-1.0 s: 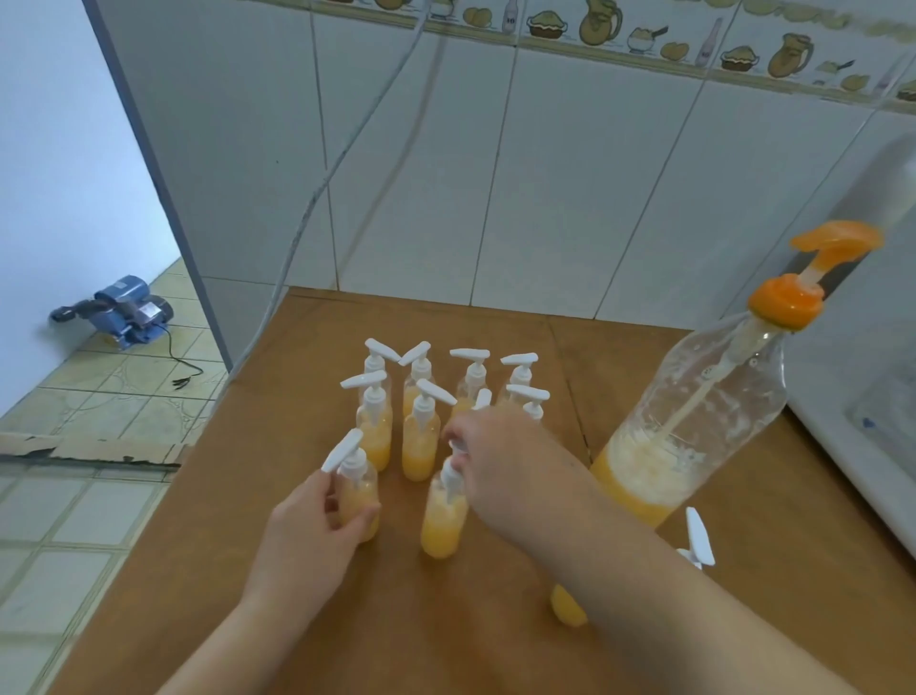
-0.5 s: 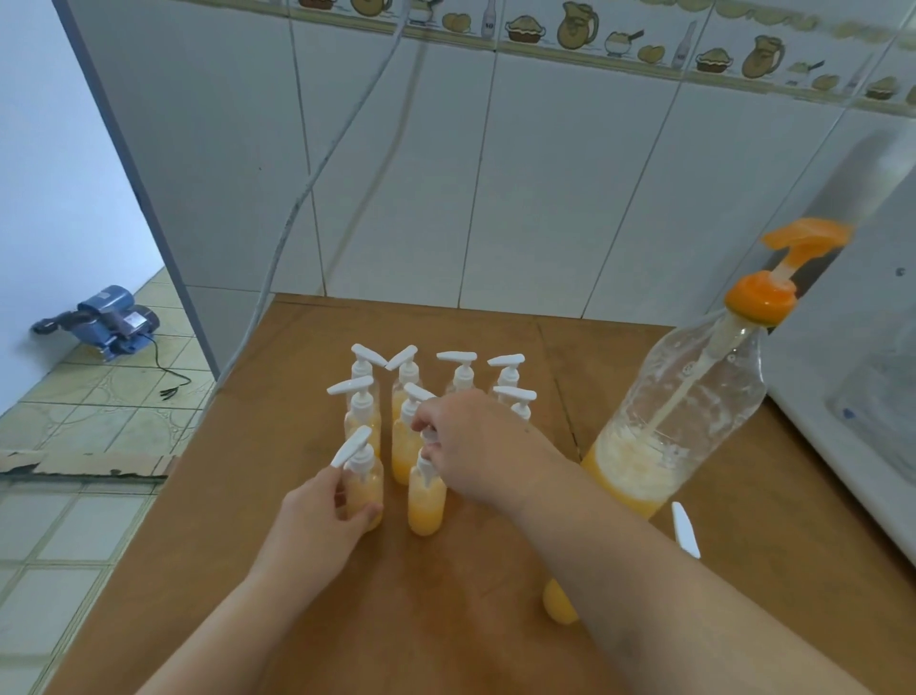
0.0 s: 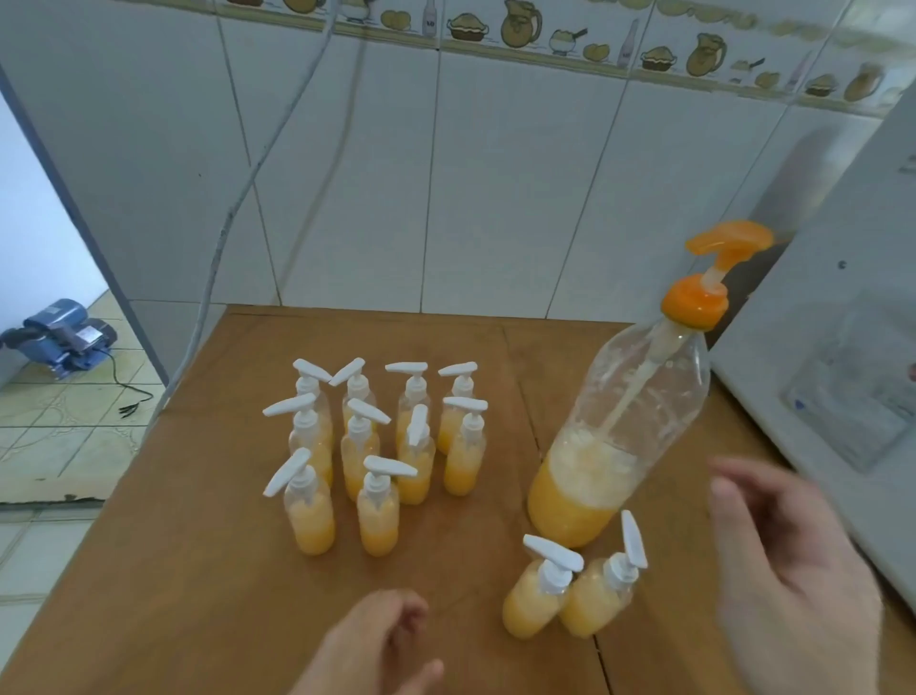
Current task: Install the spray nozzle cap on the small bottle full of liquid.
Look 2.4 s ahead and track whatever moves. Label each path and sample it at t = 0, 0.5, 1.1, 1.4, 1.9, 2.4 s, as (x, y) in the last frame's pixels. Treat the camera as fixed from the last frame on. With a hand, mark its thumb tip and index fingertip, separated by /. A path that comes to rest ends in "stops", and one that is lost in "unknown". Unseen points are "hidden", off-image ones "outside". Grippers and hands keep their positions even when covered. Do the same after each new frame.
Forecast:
small pump bottle of orange liquid: (537, 595) (535, 585) (445, 514) stops
small pump bottle of orange liquid: (600, 592) (601, 583) (502, 517) (496, 513) (527, 497) (527, 497)
left hand: (454, 675)/(454, 601) (556, 605)/(540, 532) (461, 531)/(433, 490) (449, 529)/(431, 509) (515, 636)/(506, 593) (674, 442)/(612, 355)
right hand: (709, 476)/(708, 469) (569, 624)/(583, 552) (476, 552)/(475, 505) (471, 540)/(472, 492) (580, 549)/(647, 500) (554, 524)/(611, 462)

